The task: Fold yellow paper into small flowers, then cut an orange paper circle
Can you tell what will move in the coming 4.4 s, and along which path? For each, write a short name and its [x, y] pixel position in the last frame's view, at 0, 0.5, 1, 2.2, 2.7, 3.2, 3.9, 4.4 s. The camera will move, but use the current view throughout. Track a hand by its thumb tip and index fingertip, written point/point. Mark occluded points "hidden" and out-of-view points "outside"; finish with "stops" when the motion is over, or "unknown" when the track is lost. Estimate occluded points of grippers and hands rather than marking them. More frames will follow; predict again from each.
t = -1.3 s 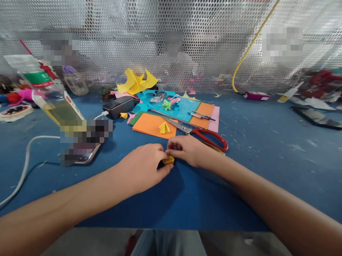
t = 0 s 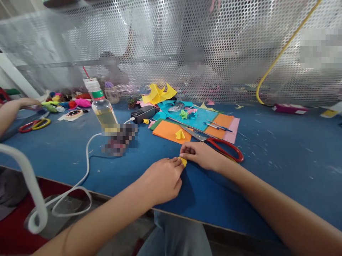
yellow folded paper semicircle: [183, 162] [180, 162] [181, 161] [178, 162] [180, 150] [181, 138] [178, 164] [178, 165]
left hand: [181, 175]/[186, 164] [172, 172]/[178, 170] [174, 172]/[179, 171] [182, 166]/[177, 162] [177, 154]/[175, 155] [173, 141]/[176, 143] [177, 157]/[177, 163] [177, 157]/[178, 163]
right hand: [181, 154]/[182, 157] [182, 154]/[183, 156] [182, 153]/[183, 155] [181, 161]/[179, 161] [183, 153]/[180, 154] [188, 144]/[185, 142] [183, 156]/[183, 160] [185, 159]/[180, 160]

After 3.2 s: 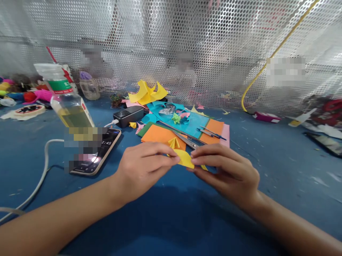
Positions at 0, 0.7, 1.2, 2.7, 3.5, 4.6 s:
yellow folded paper semicircle: [185, 159] [176, 189] [176, 188] [178, 187] [178, 181] [174, 182]
left hand: [174, 162]/[178, 166] [175, 179]/[174, 186] [174, 177]/[175, 185] [174, 181]/[173, 187] [179, 173]/[177, 175] [175, 173]/[173, 176]
right hand: [193, 165]/[191, 165] [182, 177]/[182, 182] [184, 179]/[176, 181] [186, 182]/[179, 180] [186, 178]/[181, 173] [185, 175]/[180, 173]

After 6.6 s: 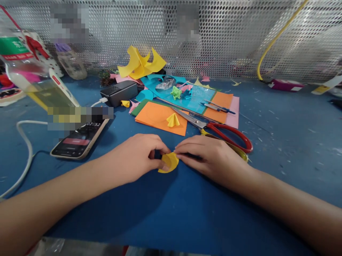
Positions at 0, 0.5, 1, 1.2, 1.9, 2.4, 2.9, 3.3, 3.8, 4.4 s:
yellow folded paper semicircle: [169, 163] [169, 164] [168, 165] [167, 166] [165, 165] [168, 164] [172, 166] [175, 168] [172, 172] [177, 172]
left hand: [165, 162]/[169, 157] [163, 161]/[167, 161] [163, 168]/[163, 167] [162, 172]/[164, 165] [163, 172]/[161, 167] [168, 162]/[163, 160] [171, 159]/[167, 157] [178, 161]/[174, 163] [177, 162]/[176, 163] [176, 165]/[176, 166]
right hand: [180, 155]/[174, 155] [177, 158]/[173, 156] [178, 162]/[166, 159] [179, 162]/[170, 161] [174, 164]/[170, 162] [177, 156]/[171, 151] [179, 153]/[181, 159] [182, 156]/[182, 164] [181, 154]/[183, 162] [181, 159]/[184, 166]

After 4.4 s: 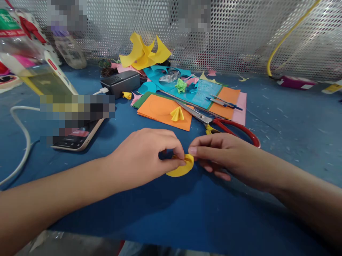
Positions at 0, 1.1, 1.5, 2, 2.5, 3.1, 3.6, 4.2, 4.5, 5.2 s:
yellow folded paper semicircle: [182, 167] [176, 170] [175, 170] [177, 169] [181, 168] [179, 170] [184, 149] [193, 139] [193, 142] [186, 148]
left hand: [181, 160]/[180, 161] [173, 161]/[174, 167] [172, 162]/[170, 167] [170, 167]/[166, 170] [175, 168]/[170, 172] [183, 159]/[178, 162] [187, 146]/[188, 144] [189, 145]/[195, 145] [189, 147]/[195, 148] [191, 140]/[195, 139]
right hand: [187, 154]/[189, 162] [191, 163]/[184, 167] [192, 167]/[179, 166] [195, 164]/[185, 170] [201, 171]/[202, 180] [191, 160]/[189, 164] [196, 147]/[191, 150] [196, 147]/[194, 145] [197, 146]/[195, 148] [198, 142]/[201, 142]

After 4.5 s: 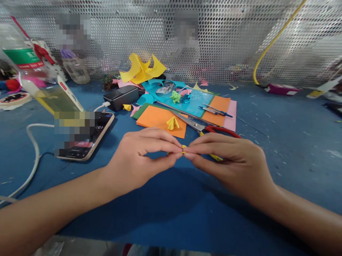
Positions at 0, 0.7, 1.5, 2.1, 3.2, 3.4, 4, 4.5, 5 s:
yellow folded paper semicircle: [183, 150] [177, 155] [184, 160] [188, 165] [188, 164] [189, 160] [187, 159] [186, 159] [185, 167]
left hand: [180, 154]/[184, 155] [180, 148]/[183, 148] [182, 152]/[185, 150] [183, 157]/[193, 156] [183, 160]/[183, 159] [184, 165]/[184, 166] [182, 157]/[185, 157] [183, 159]/[182, 157] [183, 168]/[177, 168]
right hand: [187, 154]/[185, 155] [187, 150]/[190, 150] [192, 153]/[190, 158] [190, 155]/[191, 163] [197, 153]/[196, 163] [197, 153]/[194, 161] [192, 153]/[191, 154] [191, 157]/[189, 156] [190, 169]/[188, 169]

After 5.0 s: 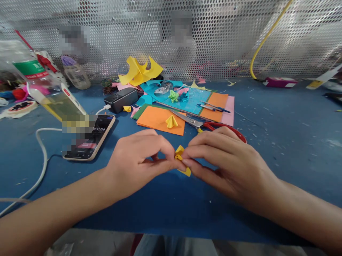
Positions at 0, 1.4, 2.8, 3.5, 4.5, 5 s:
yellow folded paper semicircle: [182, 160] [183, 156] [175, 173] [175, 172] [179, 153] [182, 157]
left hand: [180, 161]/[173, 161] [179, 150]/[178, 144] [171, 169]/[175, 169] [168, 167]/[168, 175] [176, 148]/[180, 148] [180, 152]/[185, 152]
right hand: [186, 161]/[184, 161] [189, 149]/[186, 151] [183, 163]/[179, 166] [184, 161]/[180, 161] [185, 146]/[186, 151] [187, 150]/[187, 157]

